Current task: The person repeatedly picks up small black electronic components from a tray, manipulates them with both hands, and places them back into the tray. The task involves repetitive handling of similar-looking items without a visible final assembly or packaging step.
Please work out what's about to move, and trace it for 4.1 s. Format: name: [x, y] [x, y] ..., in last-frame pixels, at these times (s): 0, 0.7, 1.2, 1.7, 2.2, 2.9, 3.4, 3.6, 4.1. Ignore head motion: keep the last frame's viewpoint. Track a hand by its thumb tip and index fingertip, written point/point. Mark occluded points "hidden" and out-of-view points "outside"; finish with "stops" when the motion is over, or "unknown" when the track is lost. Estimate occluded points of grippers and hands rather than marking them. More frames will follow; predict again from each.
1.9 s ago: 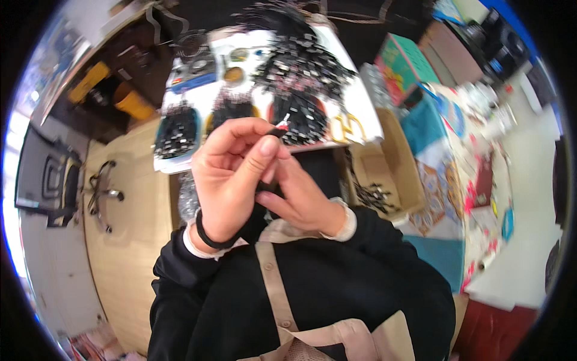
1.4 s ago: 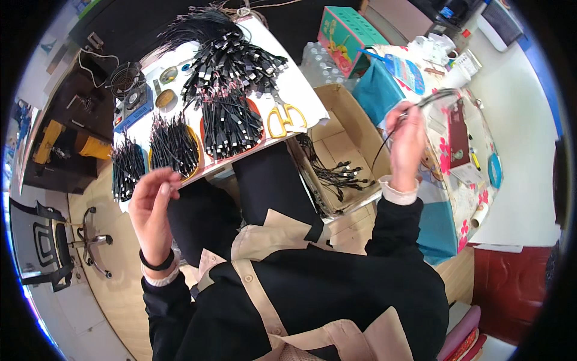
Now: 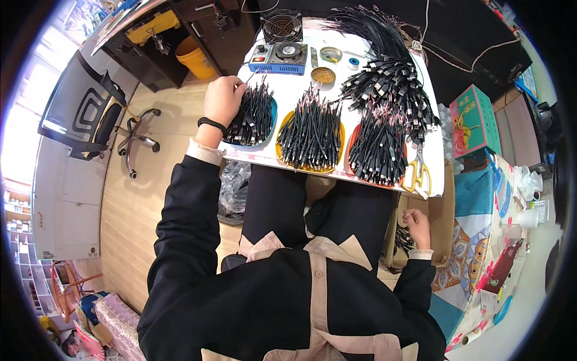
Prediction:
black multi-head USB cable: [243, 86] [258, 168] [279, 201] [307, 234] [319, 243] [321, 270] [328, 258] [327, 244] [326, 227]
left hand: [244, 87]/[239, 87] [258, 147]/[271, 147] [271, 168]/[281, 170] [308, 218]/[319, 209] [319, 239]/[324, 234] [316, 265]/[325, 266] [324, 256]/[330, 251] [327, 245]/[332, 240] [330, 223]/[337, 221]
right hand: [408, 213]/[406, 214] [314, 126]/[326, 127] [302, 189]/[307, 189] [322, 232]/[327, 234] [343, 238]/[340, 233] [338, 265]/[333, 256] [340, 256]/[337, 245] [340, 237]/[321, 225] [409, 139]/[414, 145]

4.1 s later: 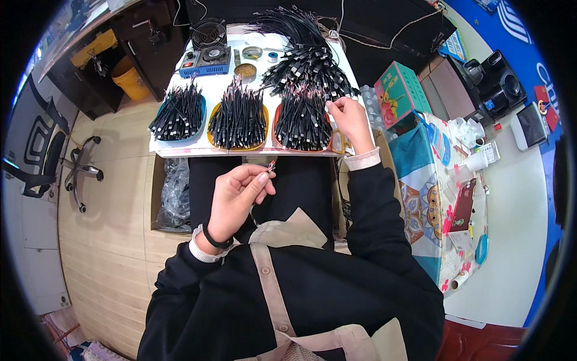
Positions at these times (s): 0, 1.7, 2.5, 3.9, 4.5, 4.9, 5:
black multi-head USB cable: [264, 180] [270, 170] [279, 184] [204, 158] [257, 179] [257, 175] [258, 173]
left hand: [267, 175]/[273, 174] [267, 170]/[275, 168] [275, 182]/[284, 184] [181, 118]/[196, 119] [248, 179]/[262, 171] [252, 174]/[267, 169] [251, 175]/[266, 173]
right hand: [328, 104]/[335, 110] [282, 165]/[283, 159] [285, 170]/[279, 168] [236, 211]/[241, 208] [272, 151]/[271, 146] [268, 165]/[268, 161] [268, 168]/[267, 164]

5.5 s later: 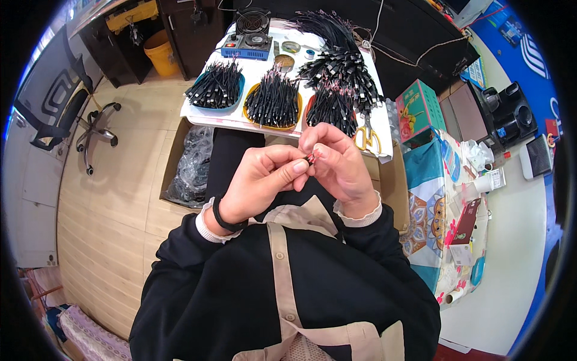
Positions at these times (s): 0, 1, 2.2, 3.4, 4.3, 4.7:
black multi-head USB cable: [307, 162] [303, 164] [306, 189] [303, 179] [297, 186] [285, 185]
left hand: [304, 163]/[312, 168] [301, 167]/[307, 170] [303, 190]/[305, 196] [298, 186]/[298, 179] [293, 185]/[299, 188] [281, 183]/[289, 182]
right hand: [317, 148]/[309, 142] [317, 144]/[313, 154] [316, 188]/[323, 180] [315, 182]/[318, 172] [307, 189]/[312, 180] [338, 156]/[342, 144]

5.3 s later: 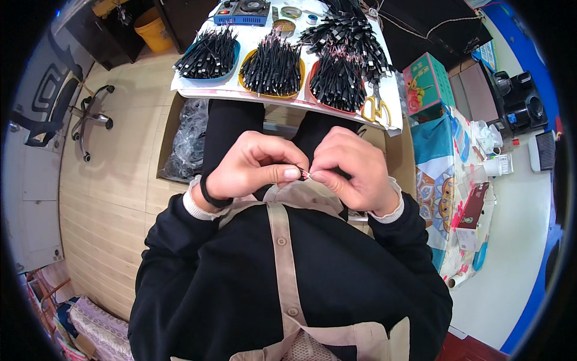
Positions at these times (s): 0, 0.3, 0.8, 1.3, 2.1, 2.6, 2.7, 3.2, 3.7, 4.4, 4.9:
black multi-head USB cable: [301, 173] [301, 167] [305, 172] [306, 165] [275, 70] [226, 84] [224, 89] [223, 89] [216, 75] [205, 85] [207, 83]
left hand: [295, 174]/[304, 170] [293, 167]/[298, 163] [298, 171]/[303, 166] [300, 163]/[311, 161] [272, 68]/[277, 65] [283, 19]/[281, 20] [281, 22]/[279, 23] [284, 27]/[282, 26] [252, 7]/[252, 4] [238, 6]/[238, 6] [238, 4]/[237, 5]
right hand: [313, 176]/[318, 168] [313, 168]/[311, 162] [316, 171]/[310, 175] [310, 167]/[318, 158] [301, 134]/[299, 125] [274, 155]/[272, 160] [276, 152]/[274, 157] stops

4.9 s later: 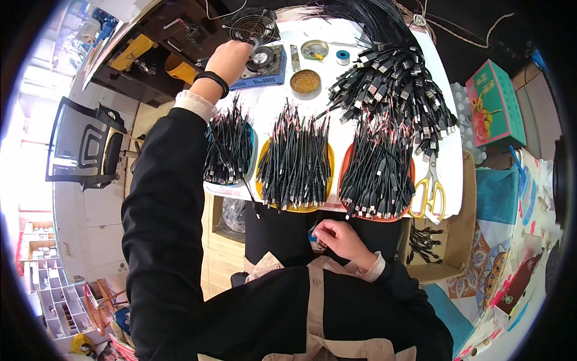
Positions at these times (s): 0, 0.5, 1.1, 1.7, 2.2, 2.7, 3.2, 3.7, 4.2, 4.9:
black multi-head USB cable: [236, 162] [228, 250] [517, 276] hidden hidden hidden hidden hidden hidden hidden
short black connector cable: hidden hidden hidden hidden [211, 135] [231, 222] [253, 236] [271, 232] [276, 229] [285, 284]
short black cable with round plug: hidden hidden hidden hidden hidden hidden [328, 146] [333, 161] [333, 173] [287, 281]
left hand: [244, 56]/[244, 56] [230, 217]/[233, 199] [250, 218]/[255, 194] [208, 131]/[203, 127] [209, 133]/[204, 130] [226, 205]/[237, 198] [252, 219]/[264, 220] [265, 207]/[279, 203] [270, 200]/[284, 197] [280, 266]/[296, 259]
right hand: [317, 233]/[316, 235] [309, 256]/[309, 237] [515, 273]/[503, 269] [417, 181]/[416, 179] [453, 207]/[453, 204] [340, 171]/[346, 167] [321, 152]/[336, 154] [325, 170]/[333, 185] [324, 159]/[325, 171] [322, 272]/[324, 257]

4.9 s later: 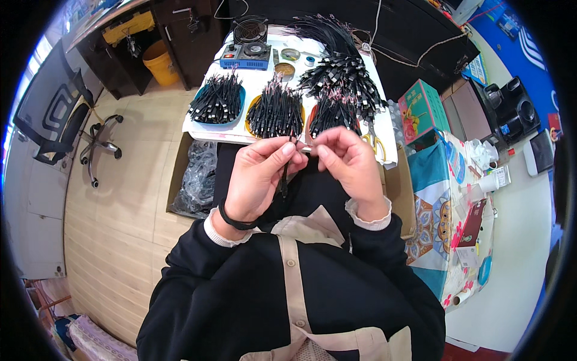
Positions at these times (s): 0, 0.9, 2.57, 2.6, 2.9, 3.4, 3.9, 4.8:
short black connector cable: [285, 171] [305, 165] hidden hidden hidden hidden hidden hidden
short black cable with round plug: [288, 167] [307, 163] [301, 176] [301, 178] [288, 167] [292, 173] [289, 173] [275, 171]
short black connector cable: hidden hidden hidden hidden hidden [214, 92] [217, 73] [276, 164]
left hand: [286, 146]/[297, 141] [300, 163]/[313, 166] [292, 136]/[301, 140] [291, 136]/[300, 140] [260, 123]/[265, 122] [215, 84]/[204, 85] [217, 65]/[219, 68] [276, 141]/[286, 141]
right hand: [317, 151]/[316, 144] [321, 160]/[320, 151] [397, 176]/[389, 173] [369, 176]/[361, 173] [287, 178]/[289, 185] [289, 181]/[292, 191] [287, 182]/[289, 191] [272, 182]/[281, 183]

